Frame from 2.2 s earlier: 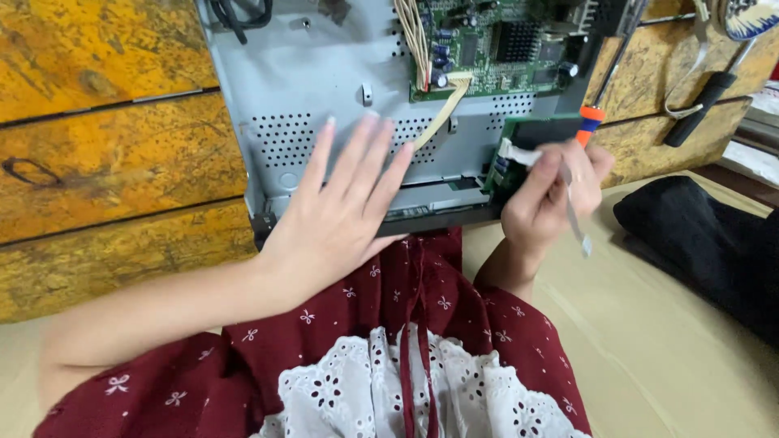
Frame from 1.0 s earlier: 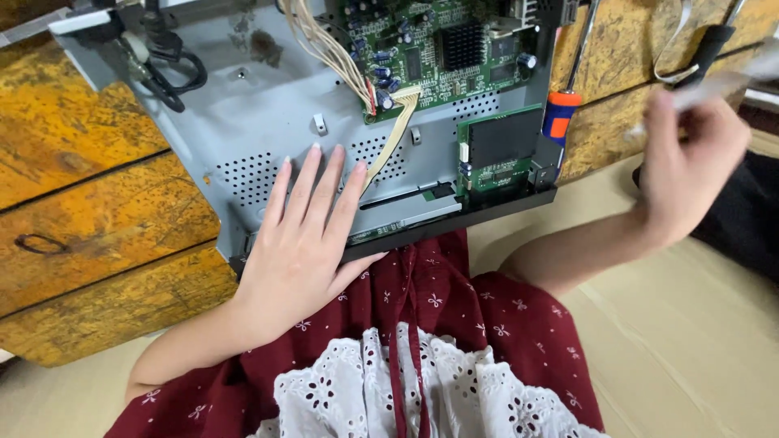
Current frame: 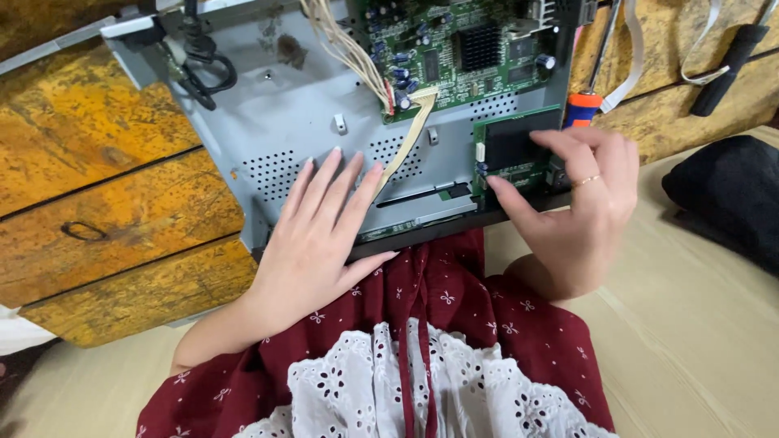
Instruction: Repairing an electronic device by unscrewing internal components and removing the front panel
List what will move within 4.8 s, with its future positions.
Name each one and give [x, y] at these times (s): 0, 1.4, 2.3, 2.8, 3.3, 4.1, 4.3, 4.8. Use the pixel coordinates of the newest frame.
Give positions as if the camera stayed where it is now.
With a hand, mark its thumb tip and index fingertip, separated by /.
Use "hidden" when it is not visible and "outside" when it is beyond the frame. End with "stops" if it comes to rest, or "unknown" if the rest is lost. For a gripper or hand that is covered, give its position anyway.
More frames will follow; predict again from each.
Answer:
open set-top box chassis: [365, 109] [356, 100] [365, 155] [385, 169] [402, 178] [408, 181] [406, 181] [405, 173]
left hand: [390, 252]/[377, 166] [382, 242]/[370, 153] [446, 242]/[448, 215] [463, 240]/[471, 212] [483, 244]/[497, 214] [487, 234]/[505, 220] [484, 226]/[498, 217] [507, 244]/[498, 216]
right hand: [496, 176]/[535, 134] [477, 139]/[492, 112] [543, 185]/[565, 168] [488, 243]/[599, 189] [472, 231]/[601, 204] [479, 233]/[617, 210] [557, 244]/[601, 188] [546, 232]/[559, 191]

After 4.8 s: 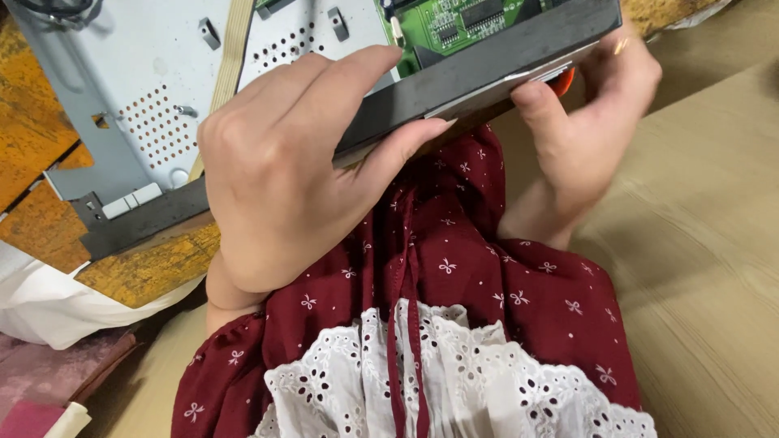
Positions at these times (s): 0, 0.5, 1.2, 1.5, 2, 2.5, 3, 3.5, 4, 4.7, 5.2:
open set-top box chassis: [292, 46] [294, 49] [276, 61] [266, 64] [283, 51] outside outside outside [181, 2] [144, 38] outside
small silver front panel flap: [511, 88] [518, 79] [514, 98] [513, 100] [528, 82] [552, 80] [558, 93] [565, 109] [574, 128] [514, 159] [548, 169]
left hand: [436, 113]/[389, 54] [438, 112]/[393, 56] [434, 141]/[388, 80] [432, 141]/[381, 82] [438, 123]/[375, 94] [448, 168]/[378, 99] [345, 151]/[303, 83] [345, 151]/[298, 97] [348, 236]/[291, 147] [341, 168]/[166, 101] unknown
right hand: [522, 92]/[552, 28] [500, 97]/[507, 87] [498, 105]/[506, 82] [499, 107]/[510, 72] [515, 89]/[504, 57] [535, 48]/[518, 86] outside/[546, 55] outside [628, 71]/[557, 147] [471, 199]/outside unknown

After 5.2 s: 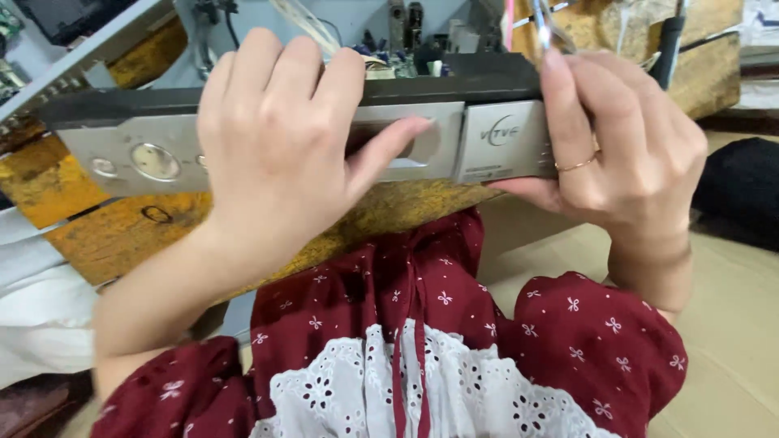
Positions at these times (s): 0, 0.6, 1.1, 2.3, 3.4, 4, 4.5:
open set-top box chassis: [341, 91] [321, 91] [284, 70] [329, 101] [335, 100] [331, 102] [283, 119]
small silver front panel flap: [505, 141] [529, 131] [496, 141] [539, 224] [549, 236] [546, 236] [525, 235]
left hand: [426, 106]/[347, 72] [441, 83]/[341, 92] [423, 88]/[333, 77] [447, 120]/[350, 98] [447, 122]/[357, 96] [443, 126]/[353, 101] [401, 148]/[316, 119]
right hand: [478, 161]/[547, 45] [495, 187]/[564, 59] [438, 183]/[510, 91] [499, 261]/[504, 261] [529, 273]/[538, 269] [508, 259]/[535, 268] [507, 257]/[514, 260]

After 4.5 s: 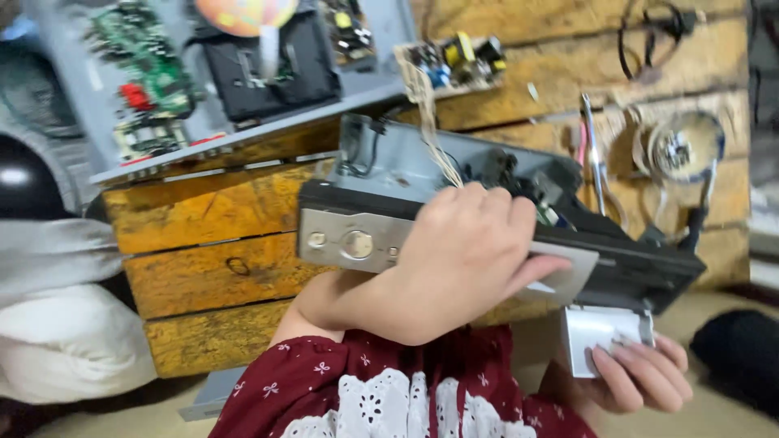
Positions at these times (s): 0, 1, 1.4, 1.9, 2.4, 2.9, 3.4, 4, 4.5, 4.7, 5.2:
open set-top box chassis: [487, 219] [471, 219] [472, 219] [478, 220] [486, 227] [484, 227] [484, 219] [473, 222] [475, 236] stops
small silver front panel flap: [607, 339] [595, 325] [596, 328] [608, 358] [612, 355] [645, 393] hidden hidden hidden hidden hidden
left hand: [571, 256]/[511, 225] [548, 258]/[488, 229] [551, 258]/[492, 230] [555, 263]/[493, 233] [569, 264]/[508, 240] [568, 265]/[507, 235] [570, 256]/[498, 232] [555, 264]/[497, 231] [554, 274]/[492, 242] stops
right hand: [592, 354]/[594, 359] [565, 341]/[600, 331] [545, 320]/[602, 331] [567, 353]/[631, 415] [568, 355]/[657, 363] [601, 416]/[696, 392] [662, 260]/[713, 247] [633, 226]/[674, 232] [619, 210]/[676, 219] [616, 209]/[672, 216] [614, 205]/[671, 208]

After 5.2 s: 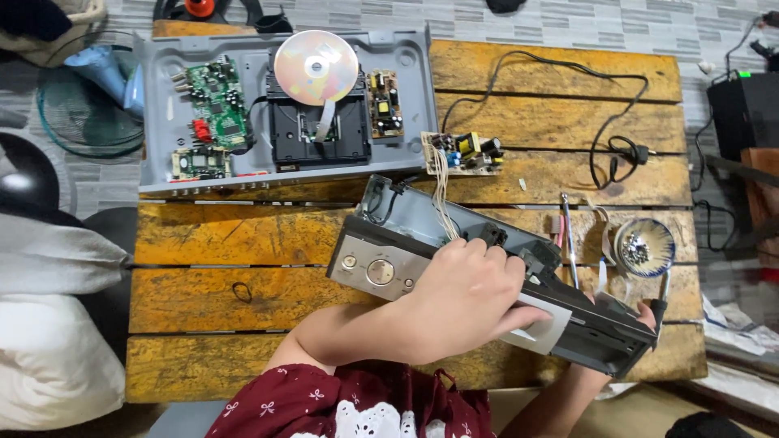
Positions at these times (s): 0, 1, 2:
open set-top box chassis: [487, 274] [501, 265] [508, 266]
left hand: [544, 310]/[500, 281] [562, 310]/[516, 278] [564, 308]/[524, 277]
right hand: [582, 289]/[627, 297] [577, 300]/[619, 301] [577, 308]/[607, 303]

